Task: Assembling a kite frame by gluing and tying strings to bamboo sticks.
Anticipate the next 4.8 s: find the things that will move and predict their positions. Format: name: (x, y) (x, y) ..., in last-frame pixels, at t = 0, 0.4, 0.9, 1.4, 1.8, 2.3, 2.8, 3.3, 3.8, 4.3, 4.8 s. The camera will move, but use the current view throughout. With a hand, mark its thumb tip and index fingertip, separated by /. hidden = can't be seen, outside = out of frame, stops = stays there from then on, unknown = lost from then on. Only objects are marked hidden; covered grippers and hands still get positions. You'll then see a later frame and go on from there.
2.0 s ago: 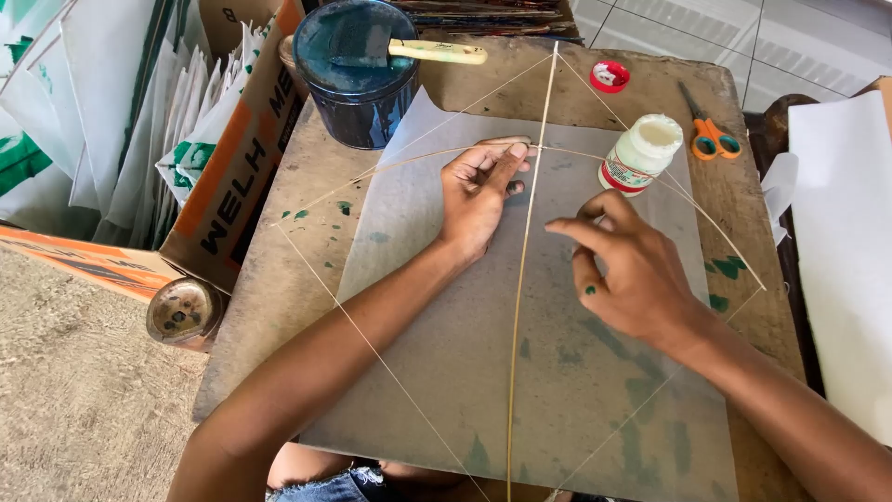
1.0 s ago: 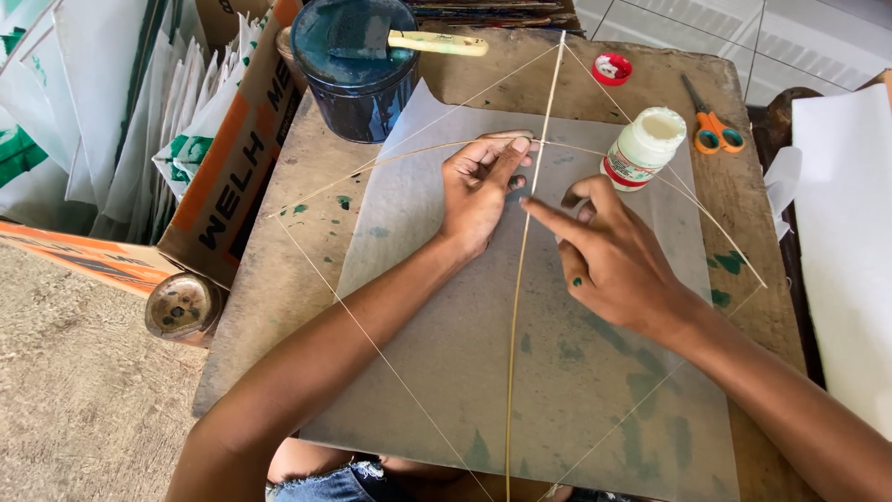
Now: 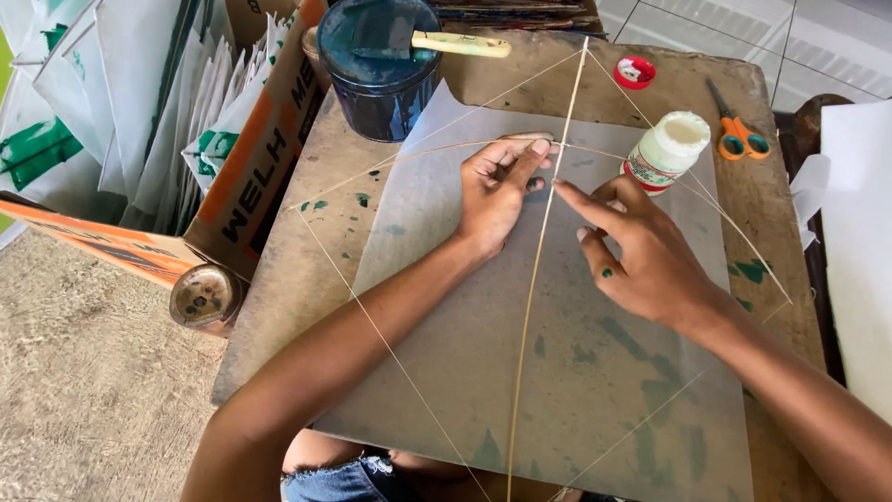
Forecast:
bamboo and string kite frame: (541, 245) (540, 249) (542, 249) (562, 236) (585, 173) (587, 162) (593, 147) (599, 146) (603, 141) stops
left hand: (545, 141)/(548, 145) (544, 140)/(548, 142) (543, 139)/(547, 140) (547, 143)/(550, 125) (570, 190)/(582, 169) (573, 211)/(584, 168) (583, 200)/(594, 158) (592, 218)/(599, 157) (591, 230)/(602, 153) stops
right hand: (589, 235)/(558, 185) (585, 271)/(548, 250) (560, 290)/(579, 239) (554, 291)/(592, 236) (573, 239)/(620, 192) (571, 234)/(618, 192) (680, 169)/(714, 129) (637, 171)/(662, 146) (633, 173)/(656, 156) (634, 172)/(681, 172) (668, 174)/(687, 131)

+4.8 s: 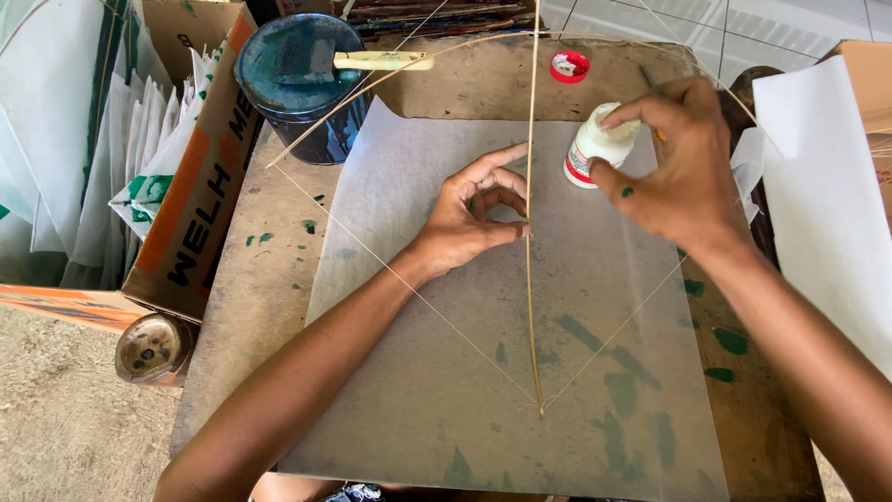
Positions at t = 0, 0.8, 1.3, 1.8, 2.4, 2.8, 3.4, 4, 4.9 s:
bamboo and string kite frame: (531, 139) (530, 138) (529, 137) (527, 137) (523, 136) (524, 135) (521, 136) (523, 136) (515, 155)
left hand: (535, 235)/(530, 150) (530, 228)/(527, 144) (529, 229)/(524, 141) (527, 228)/(521, 138) (522, 227)/(515, 135) (520, 227)/(514, 135) (522, 234)/(513, 142) (522, 234)/(515, 142) (525, 230)/(508, 139)
right hand: (598, 168)/(609, 124) (559, 186)/(536, 149) (568, 180)/(539, 139) (564, 182)/(532, 142) (561, 193)/(522, 169) (574, 175)/(529, 151) (576, 174)/(514, 150) (571, 172)/(517, 153) (536, 193)/(523, 167)

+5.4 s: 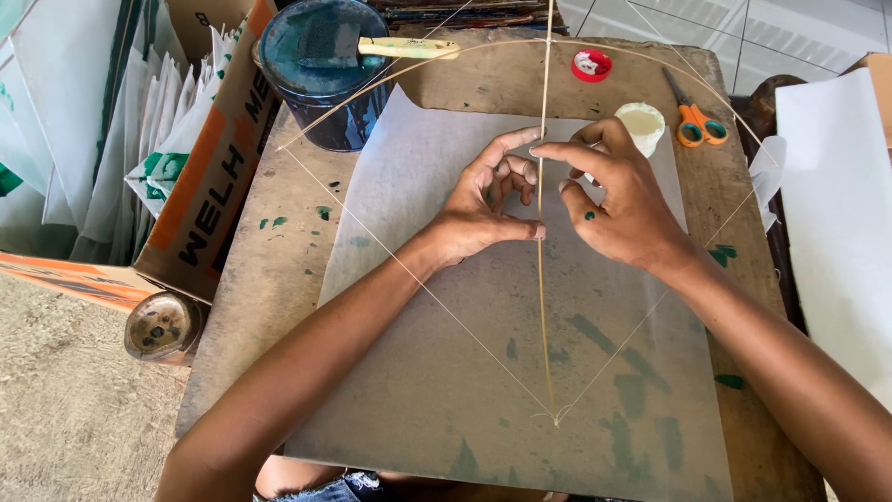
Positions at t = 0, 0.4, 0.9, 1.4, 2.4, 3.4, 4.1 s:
right hand: (574, 185)/(537, 148) (571, 201)/(535, 168) (580, 205)/(546, 168) (585, 205)/(553, 170) (581, 198)/(538, 169) (584, 211)/(545, 177) (586, 204)/(544, 150)

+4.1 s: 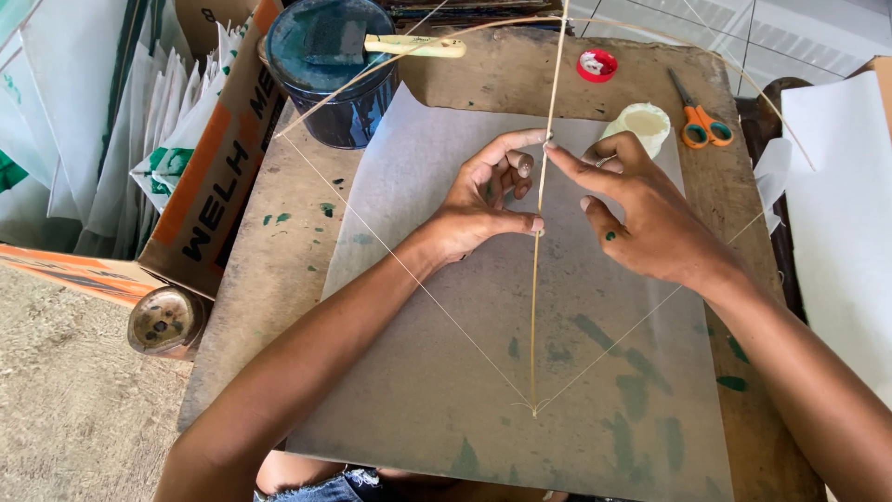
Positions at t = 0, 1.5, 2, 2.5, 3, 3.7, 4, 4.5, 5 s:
bamboo and string kite frame: (549, 128) (550, 124) (549, 123) (547, 122) (546, 120) (550, 116) (551, 112) (548, 108) (538, 90)
left hand: (546, 226)/(540, 130) (544, 226)/(547, 136) (544, 226)/(545, 134) (545, 223)/(544, 133) (544, 220)/(543, 131) (544, 235)/(544, 129) (543, 233)/(545, 128) (544, 231)/(541, 127) (548, 212)/(529, 114)
right hand: (591, 205)/(550, 150) (608, 172)/(555, 116) (602, 214)/(546, 189) (596, 220)/(534, 190) (597, 224)/(538, 199) (606, 231)/(548, 200) (604, 239)/(548, 212) (594, 226)/(553, 203) (557, 277)/(577, 220)

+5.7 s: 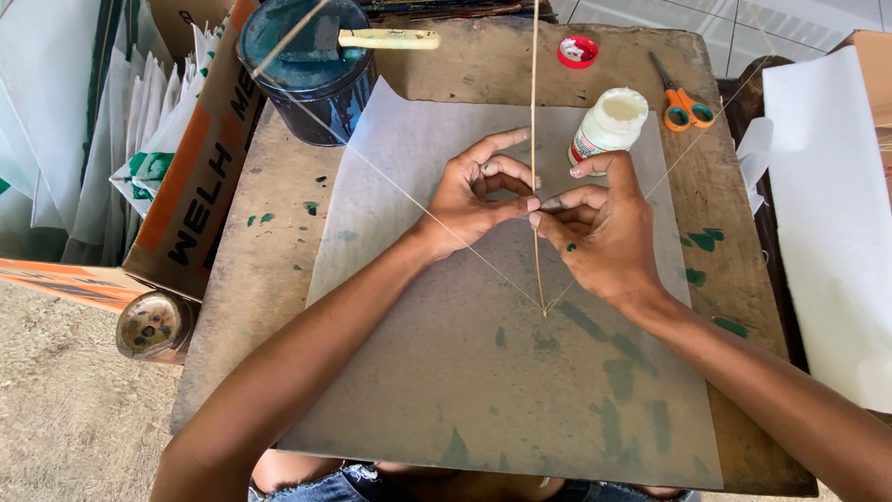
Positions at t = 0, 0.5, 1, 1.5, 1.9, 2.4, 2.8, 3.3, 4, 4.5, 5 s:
bamboo and string kite frame: (535, 56) (532, 55) (534, 54) (540, 51) (544, 50) stops
right hand: (538, 218)/(576, 173) (533, 245)/(565, 190) (571, 186)/(599, 140) (590, 155)/(610, 112) (584, 152)/(609, 115) (581, 151)/(613, 144) (580, 150)/(633, 147) (579, 149)/(634, 146) (569, 194)/(558, 155) (567, 181)/(544, 137) (565, 178)/(541, 127)

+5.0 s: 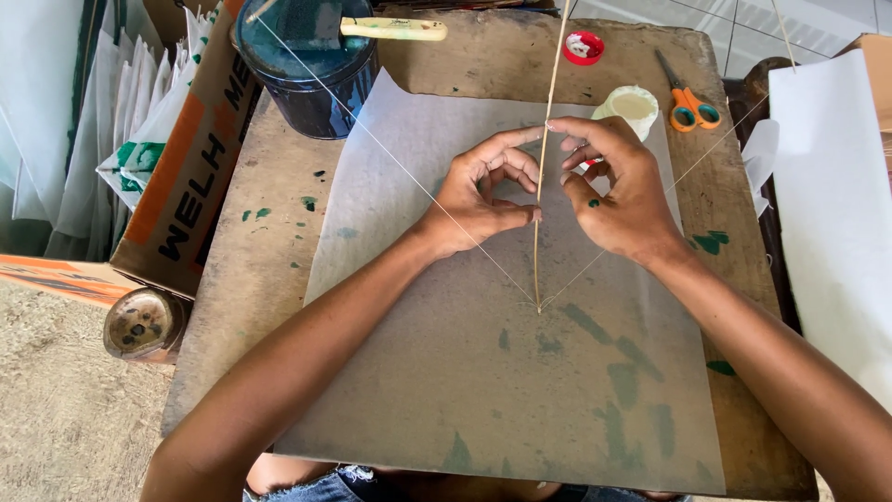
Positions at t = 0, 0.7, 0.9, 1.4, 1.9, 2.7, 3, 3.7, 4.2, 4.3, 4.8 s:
bamboo and string kite frame: (560, 42) (561, 34) (562, 35) (555, 33) (554, 32) (555, 31) (553, 29) (554, 31) (547, 34) stops
left hand: (541, 212)/(542, 131) (541, 211)/(541, 136) (541, 213)/(540, 138) (539, 210)/(537, 139) (540, 208)/(529, 124) (539, 207)/(525, 120) (537, 207)/(523, 121) (540, 205)/(523, 121) (541, 208)/(533, 127) stops
right hand: (575, 178)/(552, 125) (583, 166)/(553, 116) (582, 166)/(549, 117) (583, 175)/(546, 133) (583, 197)/(543, 174) (576, 185)/(541, 165) (579, 157)/(547, 101) (589, 193)/(538, 166) (577, 187)/(542, 154) (581, 185)/(547, 151) (581, 193)/(541, 160)

